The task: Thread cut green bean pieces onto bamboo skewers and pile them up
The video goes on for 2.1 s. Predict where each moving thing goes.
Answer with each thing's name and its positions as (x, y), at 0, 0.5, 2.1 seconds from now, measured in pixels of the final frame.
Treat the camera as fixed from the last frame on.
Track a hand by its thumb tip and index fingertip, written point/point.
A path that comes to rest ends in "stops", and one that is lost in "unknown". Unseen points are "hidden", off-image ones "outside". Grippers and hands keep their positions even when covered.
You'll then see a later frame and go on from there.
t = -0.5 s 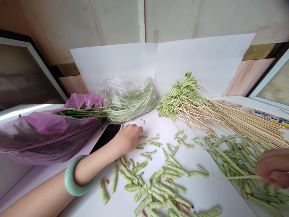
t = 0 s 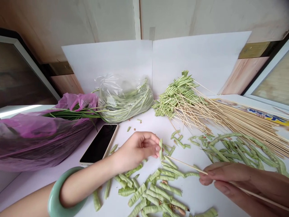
bamboo skewer: hidden (240, 189) (248, 190)
cut green bean piece: (161, 149) (165, 157) (191, 160)
left hand: (162, 149)/(160, 149) (170, 156)/(165, 157) (160, 180)/(161, 181)

